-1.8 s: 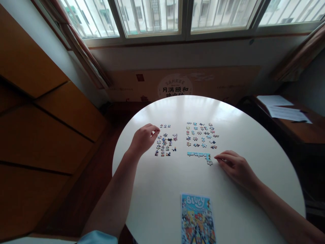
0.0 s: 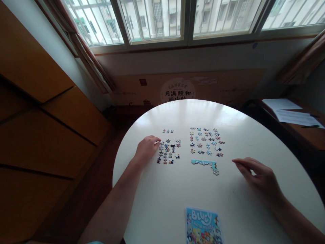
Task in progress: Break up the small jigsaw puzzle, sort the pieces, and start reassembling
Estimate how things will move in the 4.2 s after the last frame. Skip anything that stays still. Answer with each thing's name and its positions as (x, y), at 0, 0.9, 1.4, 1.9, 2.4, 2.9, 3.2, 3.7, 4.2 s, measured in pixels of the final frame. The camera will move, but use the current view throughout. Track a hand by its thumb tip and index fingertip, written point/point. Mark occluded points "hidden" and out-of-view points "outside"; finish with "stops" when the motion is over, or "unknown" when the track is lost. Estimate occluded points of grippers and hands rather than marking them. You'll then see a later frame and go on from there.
dark blue jigsaw piece: (168, 141) (168, 140) (196, 146) (224, 173) (228, 176) (221, 179) (222, 170) (218, 178) (217, 180)
left hand: (159, 142)/(161, 143) (168, 141)/(167, 142) (195, 148)/(191, 148) (222, 177)/(212, 174) (226, 178)/(218, 178) (213, 177)/(212, 176) (206, 169)/(206, 169) (211, 181)/(212, 176) (213, 182)/(213, 179)
right hand: (237, 166)/(233, 163) (237, 165)/(233, 163) (236, 167)/(230, 166) (230, 183)/(231, 172) (233, 183)/(234, 176) (228, 183)/(226, 178) (228, 173)/(225, 172) (225, 183)/(221, 182) (224, 184)/(223, 164)

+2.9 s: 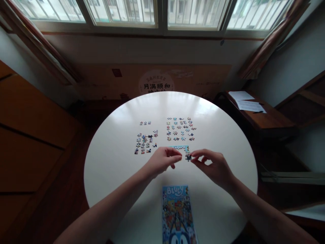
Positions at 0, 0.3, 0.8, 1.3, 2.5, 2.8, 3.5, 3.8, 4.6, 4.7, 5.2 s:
dark blue jigsaw piece: (188, 157) (191, 151) (188, 158) (187, 160) (187, 160) (186, 161) (165, 168) (159, 169) stops
left hand: (183, 157)/(183, 157) (178, 152)/(179, 152) (183, 161)/(184, 157) (184, 162)/(185, 160) (185, 164)/(186, 160) (183, 162)/(184, 160) (160, 169)/(161, 170) (152, 170)/(154, 173) (137, 146)/(141, 146) (136, 144)/(140, 143) (141, 146)/(144, 146)
right hand: (194, 159)/(193, 156) (196, 152)/(194, 152) (192, 160)/(190, 160) (192, 162)/(190, 145) (192, 163)/(189, 146) (191, 163)/(187, 149) (199, 150)/(196, 150) (197, 152)/(194, 153) (197, 155)/(194, 155) stops

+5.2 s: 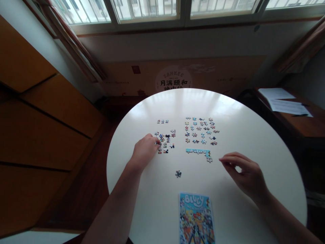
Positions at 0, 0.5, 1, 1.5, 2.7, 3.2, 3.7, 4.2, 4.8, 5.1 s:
dark blue jigsaw piece: (178, 174) (178, 174) hidden hidden hidden hidden hidden (178, 167) (196, 170) (214, 168)
multicoloured jigsaw piece: (157, 144) (178, 144) (207, 164) (207, 163) (210, 158) stops
left hand: (158, 145)/(160, 145) (178, 147)/(175, 145) (209, 166)/(200, 166) (211, 169)/(202, 168) (203, 155)/(213, 161) (205, 157)/(214, 162) (201, 154)/(212, 157) (174, 170)/(174, 172) (191, 171)/(193, 171) (211, 169)/(212, 169)
right hand: (224, 163)/(221, 163) (223, 161)/(219, 160) (209, 171)/(211, 163) (213, 171)/(211, 173) (215, 163)/(212, 164) (217, 161)/(213, 160) (216, 161)/(211, 160) (217, 161)/(215, 161) (222, 163)/(219, 163) (223, 169)/(219, 166)

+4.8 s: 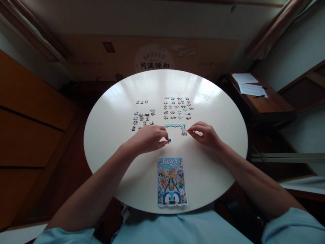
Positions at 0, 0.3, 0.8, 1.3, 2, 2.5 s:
dark blue jigsaw piece: (169, 140) (185, 138) (186, 134) (183, 135) stops
left hand: (165, 141)/(167, 142) (182, 138)/(184, 139) (184, 134)/(183, 135) (182, 131)/(184, 132) (181, 131)/(184, 134) (181, 134)/(182, 135)
right hand: (190, 133)/(188, 133) (191, 136)/(188, 135) (190, 136)/(188, 137) (188, 138)/(184, 139) (187, 137)/(183, 137) (193, 129)/(191, 129)

